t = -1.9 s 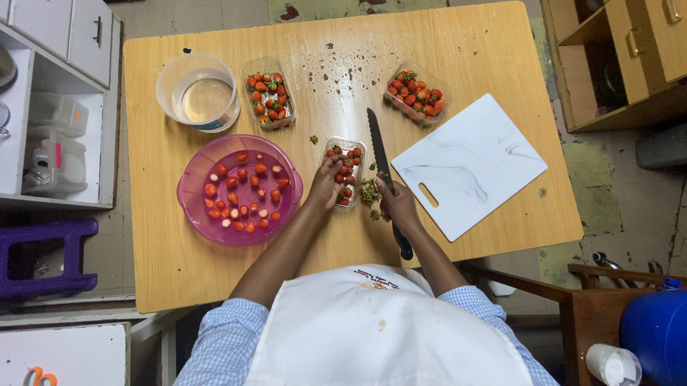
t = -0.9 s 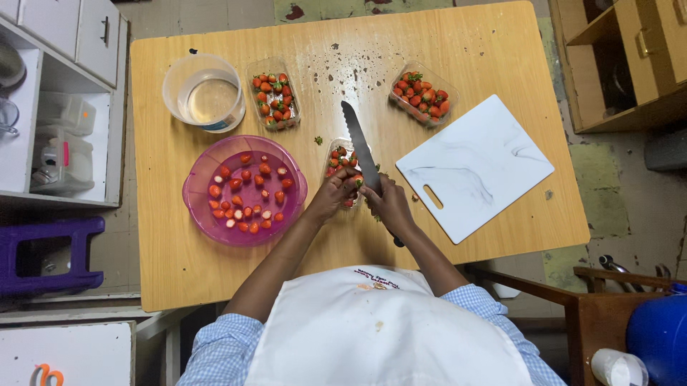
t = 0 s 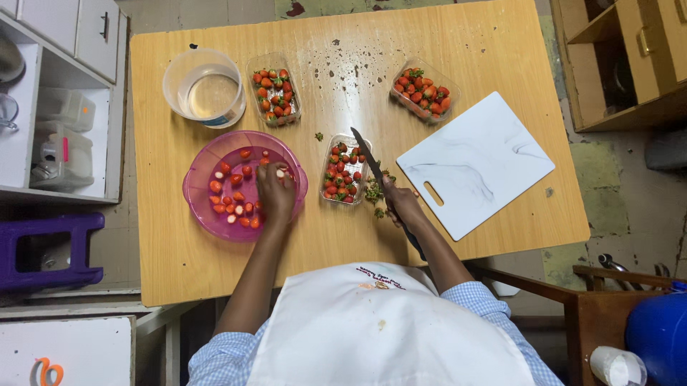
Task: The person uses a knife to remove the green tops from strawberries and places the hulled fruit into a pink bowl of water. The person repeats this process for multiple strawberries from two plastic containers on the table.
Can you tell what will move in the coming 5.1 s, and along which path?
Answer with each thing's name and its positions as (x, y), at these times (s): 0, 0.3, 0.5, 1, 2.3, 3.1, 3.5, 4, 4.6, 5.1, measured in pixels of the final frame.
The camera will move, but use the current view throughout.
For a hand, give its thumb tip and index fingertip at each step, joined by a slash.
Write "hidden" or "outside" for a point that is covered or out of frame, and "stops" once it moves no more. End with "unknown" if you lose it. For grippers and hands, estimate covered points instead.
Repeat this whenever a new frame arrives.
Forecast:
black-handled serrated knife: (386, 191) (389, 187) (392, 190) (395, 191) (386, 185) (394, 180) (383, 175) (364, 194) (407, 180) (391, 190)
red strawberry: hidden hidden hidden hidden (355, 173) (357, 171) (366, 180) (346, 201) hidden hidden
left hand: (290, 175)/(286, 170) (274, 175)/(271, 166) (325, 167)/(329, 163) (347, 170)/(345, 164) (360, 175)/(360, 166) (361, 170)/(362, 165) (369, 178)/(374, 171) (362, 200)/(357, 187) (288, 172)/(280, 165) (338, 174)/(342, 161)
right hand: (383, 178)/(386, 208) (393, 175)/(389, 209) (396, 174)/(390, 209) (399, 180)/(392, 212) (378, 185)/(376, 200) (384, 185)/(390, 188) (372, 184)/(375, 184) (365, 197)/(376, 218) (398, 174)/(400, 198) (384, 191)/(388, 206)

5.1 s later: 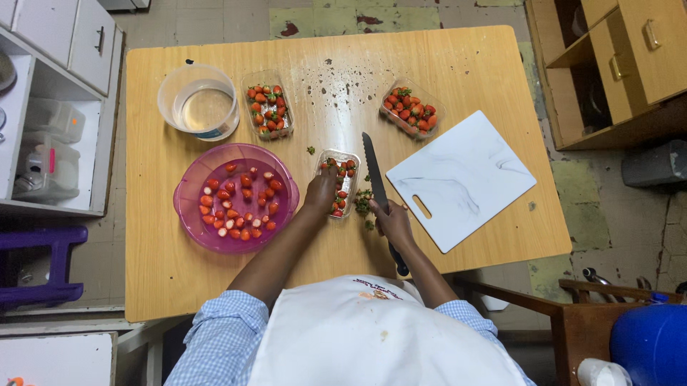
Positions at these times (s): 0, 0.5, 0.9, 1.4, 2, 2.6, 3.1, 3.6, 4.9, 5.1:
black-handled serrated knife: (381, 202) (374, 202) (373, 204) (373, 197) (361, 197) (391, 189) (388, 197) (383, 190) (395, 189) (390, 190)
red strawberry: hidden hidden hidden (350, 185) (349, 204) hidden hidden hidden hidden hidden
left hand: (330, 186)/(333, 174) (336, 188)/(341, 181) (338, 192)/(341, 183) (348, 183)/(352, 179) (353, 193)/(358, 191) (335, 224)/(336, 212) (347, 182)/(351, 172) (355, 187)/(359, 175) (346, 193)/(345, 194) (350, 199)/(348, 191)
right hand: (374, 202)/(377, 217) (365, 201)/(367, 215) (365, 205)/(367, 216) (365, 202)/(369, 210) (356, 201)/(359, 215) (386, 188)/(383, 208) (384, 197)/(380, 211) (375, 195)/(377, 204) (390, 189)/(386, 203) (387, 191)/(381, 203)

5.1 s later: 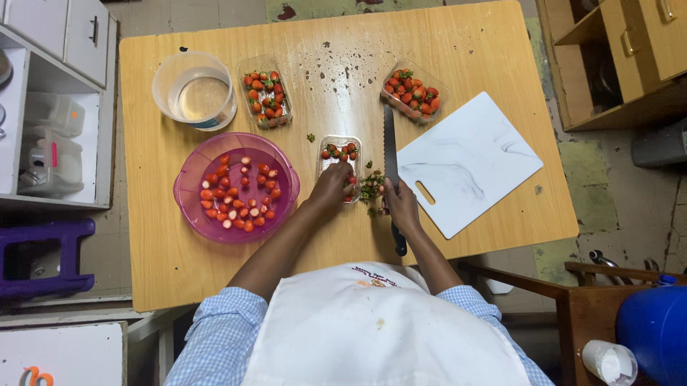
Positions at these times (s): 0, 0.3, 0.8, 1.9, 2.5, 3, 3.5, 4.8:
black-handled serrated knife: (393, 179) (376, 178) (369, 179) (387, 182) (396, 185) (374, 179) (370, 178) (398, 176)
red strawberry: hidden (358, 181) (360, 183) (281, 175) hidden hidden hidden hidden
left hand: (352, 189)/(350, 181) (356, 177)/(362, 174) (359, 177)/(359, 182) (292, 172)/(296, 165) (331, 188)/(334, 188) (357, 191)/(359, 175) (357, 192)/(361, 177) (345, 180)/(347, 175)
right hand: (389, 180)/(383, 192) (365, 186)/(373, 192) (358, 186)/(367, 198) (387, 175)/(380, 202) (390, 180)/(391, 200) (363, 189)/(374, 182) (355, 190)/(363, 196) (401, 169)/(388, 196)

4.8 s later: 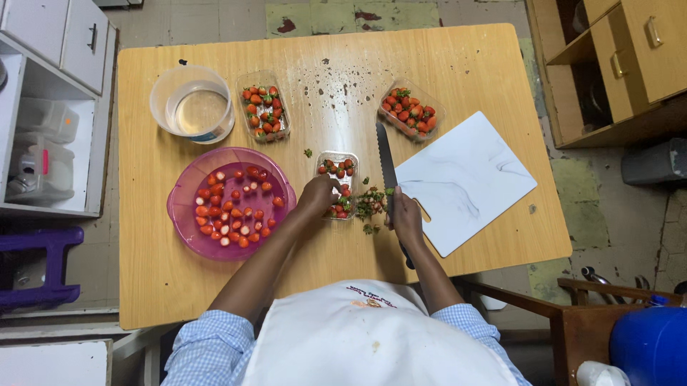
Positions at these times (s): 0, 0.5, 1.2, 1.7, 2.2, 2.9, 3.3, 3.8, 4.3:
black-handled serrated knife: (393, 193) (376, 197) (367, 203) (365, 202) (396, 201) (378, 198) (366, 192) (363, 200) (394, 194)
red strawberry: hidden (334, 193) (353, 202) (321, 201) hidden hidden hidden hidden hidden
left hand: (341, 195)/(342, 190) (353, 197)/(350, 182) (356, 203)/(356, 198) (326, 199)/(329, 191) (272, 186)/(269, 173) (352, 198)/(351, 183) (349, 203)/(357, 196) (351, 200)/(357, 194) (332, 189)/(334, 188)
right hand: (397, 187)/(383, 212) (371, 200)/(373, 205) (360, 200)/(362, 220) (361, 199)/(364, 226) (388, 195)/(393, 218) (384, 196)/(386, 190) (353, 208)/(365, 191) (353, 204)/(361, 219) (393, 191)/(385, 212)

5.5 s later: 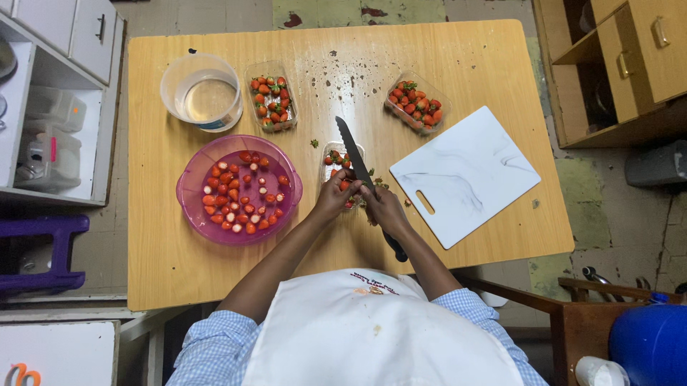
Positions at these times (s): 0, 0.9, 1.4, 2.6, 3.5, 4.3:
black-handled serrated knife: (368, 188) (393, 190) (379, 182) (400, 184) (372, 175) (396, 182)
red strawberry: hidden hidden hidden hidden (357, 183) (263, 169)
left hand: (360, 181)/(359, 179) (335, 191)/(339, 193) (361, 193)/(361, 175) (353, 189)/(356, 184) (353, 175)/(365, 180) (267, 179)/(269, 171)
right hand: (362, 188)/(363, 205) (387, 187)/(388, 196) (371, 188)/(376, 189) (399, 176)/(393, 203) (355, 189)/(365, 192) (398, 174)/(390, 198)

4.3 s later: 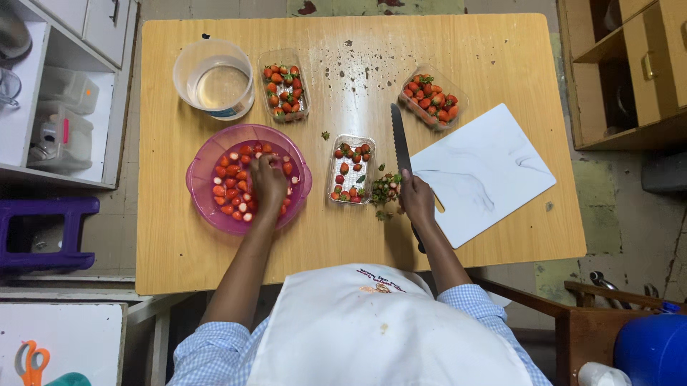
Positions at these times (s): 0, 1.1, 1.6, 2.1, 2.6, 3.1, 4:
black-handled serrated knife: (407, 177) (378, 184) (374, 189) (400, 179) (408, 180) (384, 174) (406, 180)
left hand: (276, 168)/(279, 160) (367, 191)/(367, 178) (369, 192)/(368, 183) (358, 186)/(360, 182) (356, 198)/(357, 194) (369, 183)/(375, 169) (282, 167)/(283, 160)
right hand: (409, 169)/(400, 193) (369, 184)/(368, 195) (370, 187)/(377, 213) (405, 172)/(398, 205) (405, 174)/(400, 198) (366, 186)/(376, 188) (410, 171)/(396, 196)

